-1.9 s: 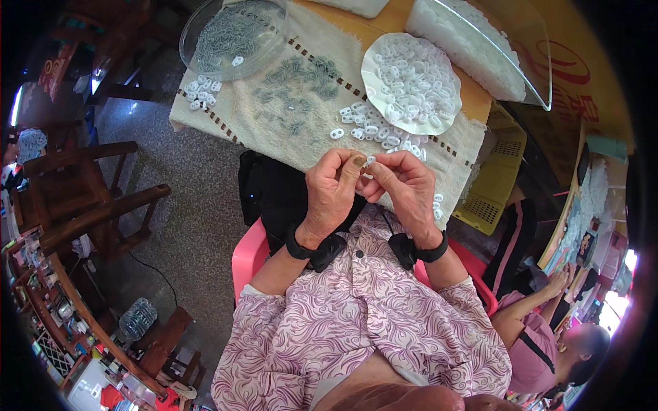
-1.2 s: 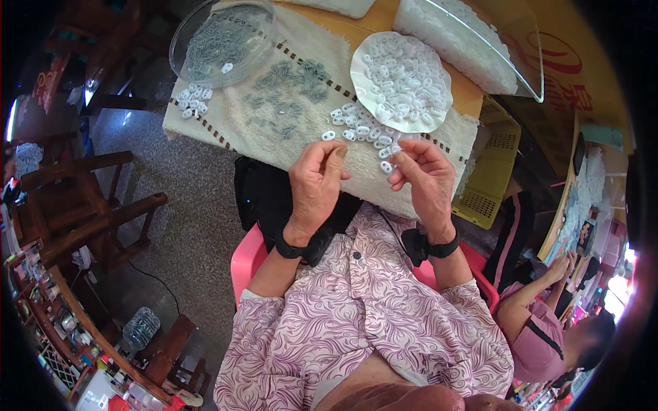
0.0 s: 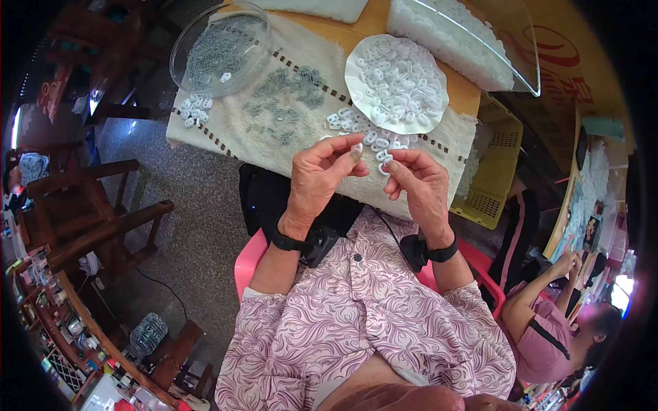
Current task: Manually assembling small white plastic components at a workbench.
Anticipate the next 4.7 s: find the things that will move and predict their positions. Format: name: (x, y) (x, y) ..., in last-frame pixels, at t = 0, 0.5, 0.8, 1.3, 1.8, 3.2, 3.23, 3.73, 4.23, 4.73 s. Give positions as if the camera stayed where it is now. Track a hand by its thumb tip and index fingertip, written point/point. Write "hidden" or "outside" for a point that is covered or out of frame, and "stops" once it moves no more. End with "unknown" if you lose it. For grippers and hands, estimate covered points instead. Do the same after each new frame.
white oval plastic piece: (388, 158) (378, 160) (371, 159) (372, 160) (366, 159) (365, 160) (365, 160) (363, 161) (362, 166) (358, 174)
white oval plastic shell: (358, 148) (352, 154) (344, 155) (344, 157) (350, 160) (356, 161) (356, 161) (358, 162) (358, 166) (354, 174)
left hand: (356, 154)/(358, 135) (352, 165)/(354, 141) (339, 163)/(350, 142) (339, 164)/(348, 145) (348, 170)/(350, 150) (357, 172)/(357, 155) (357, 172)/(357, 155) (357, 173)/(357, 155) (357, 176)/(359, 157) (352, 182)/(357, 167)
right hand: (394, 164)/(390, 156) (383, 166)/(379, 159) (378, 166)/(376, 156) (377, 167)/(373, 158) (372, 164)/(369, 157) (371, 166)/(369, 160) (371, 166)/(369, 160) (372, 167)/(368, 161) (372, 168)/(369, 164) (365, 176)/(363, 172)

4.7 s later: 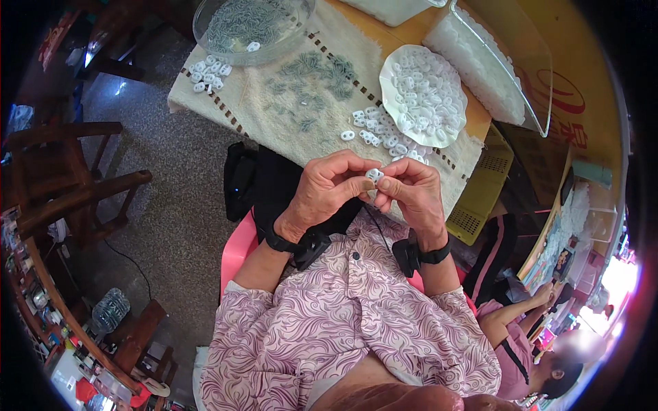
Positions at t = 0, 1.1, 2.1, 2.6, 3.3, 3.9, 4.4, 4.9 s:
white oval plastic piece: (376, 176) (374, 177) (379, 167) (378, 121) hidden hidden hidden hidden
white oval plastic shell: (373, 175) (372, 177) (377, 167) (376, 120) hidden hidden hidden hidden
left hand: (370, 183)/(377, 168) (368, 184)/(375, 169) (378, 178)/(386, 162) (380, 128)/(381, 113) (375, 24)/(365, 14) (334, 131)/(335, 123) (354, 148)/(359, 136) (351, 146)/(354, 140)
right hand: (384, 179)/(381, 174) (381, 179)/(382, 175) (391, 166)/(384, 166) (402, 162)/(394, 164) (435, 163)/(428, 165) (431, 165)/(426, 165) (429, 168)/(424, 168) (393, 173)/(387, 172)

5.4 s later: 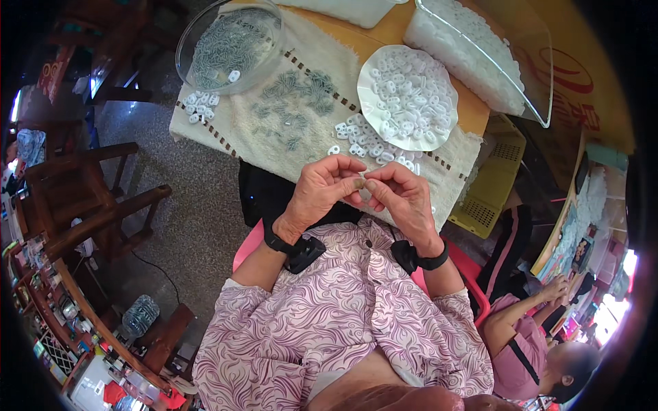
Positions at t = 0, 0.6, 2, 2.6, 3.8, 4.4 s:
white oval plastic piece: (363, 175) (368, 195) (385, 186) (375, 188) (374, 185) (378, 177)
left hand: (359, 181)/(362, 168) (366, 195)/(367, 198) (339, 166)/(341, 160) (277, 144)/(277, 139) (285, 129)/(281, 127) (309, 145)/(311, 140)
right hand: (373, 183)/(369, 179) (375, 202)/(374, 194) (389, 190)/(385, 182) (379, 192)/(377, 185) (377, 191)/(374, 184) (384, 181)/(379, 174)

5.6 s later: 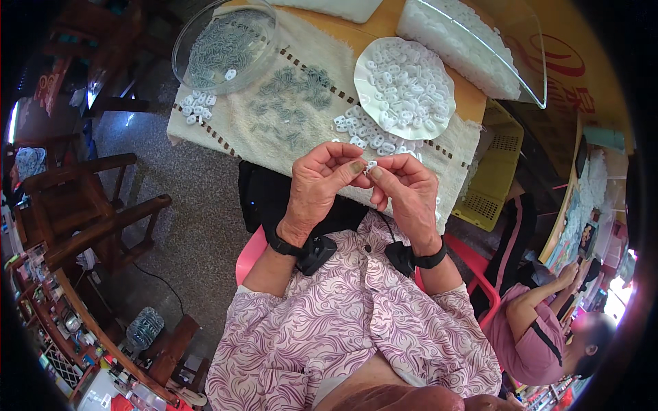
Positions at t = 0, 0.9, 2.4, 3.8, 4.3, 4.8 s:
white oval plastic piece: (371, 164) (373, 162) (371, 166) (408, 167) (392, 157) (380, 154)
white oval plastic shell: hidden hidden hidden (375, 142) (371, 153) (366, 158)
left hand: (357, 164)/(358, 152) (363, 163)/(363, 156) (362, 165)/(362, 164) (372, 149)/(374, 135) (368, 162)/(373, 143) (365, 165)/(366, 147)
right hand: (377, 170)/(376, 165) (379, 172)/(380, 161) (378, 174)/(376, 167) (411, 174)/(411, 166) (400, 164)/(397, 154) (387, 163)/(385, 153)

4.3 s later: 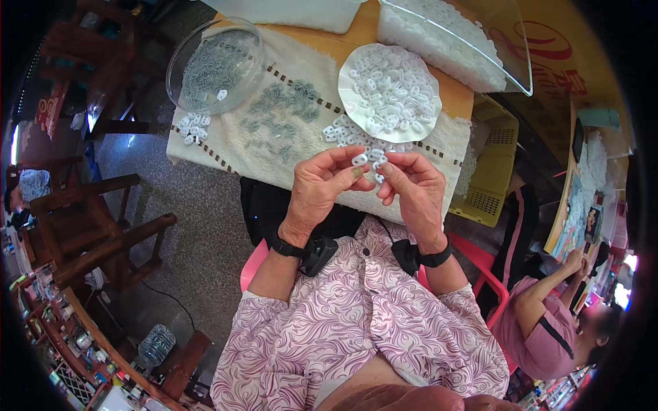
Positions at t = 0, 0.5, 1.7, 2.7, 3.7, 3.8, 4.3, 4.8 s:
white oval plastic piece: (380, 161) (369, 160) (367, 162) (362, 163) (360, 166) stops
right hand: (388, 168)/(386, 158) (376, 168)/(373, 158) (373, 168)/(372, 159) (369, 169)/(368, 161) (369, 174)/(367, 165) stops

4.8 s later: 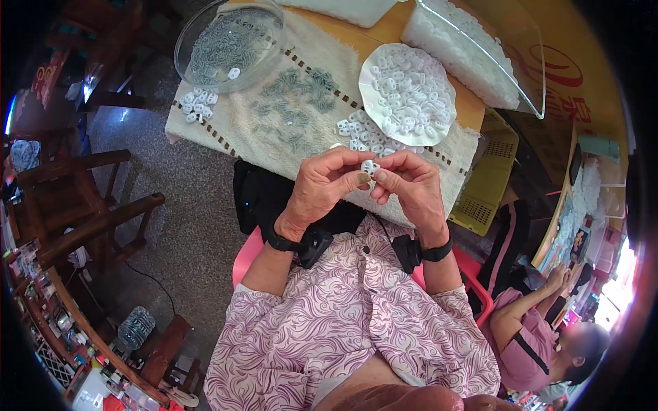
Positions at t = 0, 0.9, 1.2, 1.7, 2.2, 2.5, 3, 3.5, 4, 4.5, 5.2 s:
white oval plastic piece: (374, 169) (373, 172) (374, 178) (373, 183) (371, 172) (372, 181) (372, 189) (367, 171) (370, 43) hidden hidden
white oval plastic shell: (368, 167) (369, 171) (371, 178) (371, 183) (369, 172) (370, 181) (371, 189) (366, 171) (370, 43) hidden hidden
left hand: (365, 177)/(371, 159) (365, 181)/(374, 162) (368, 185)/(379, 167) (367, 189)/(378, 173) (367, 180)/(375, 161) (369, 190)/(378, 170) (372, 199)/(378, 183) (368, 178)/(371, 165) (373, 53)/(372, 42) (336, 66)/(334, 61) (355, 148)/(353, 139)
right hand: (381, 172)/(377, 165) (381, 174)/(379, 169) (382, 178)/(382, 176) (379, 180)/(380, 179) (384, 175)/(380, 168) (382, 180)/(385, 178) (379, 187)/(384, 186) (381, 172)/(376, 176) (394, 175)/(392, 180) (405, 173)/(402, 176) (384, 176)/(385, 179)

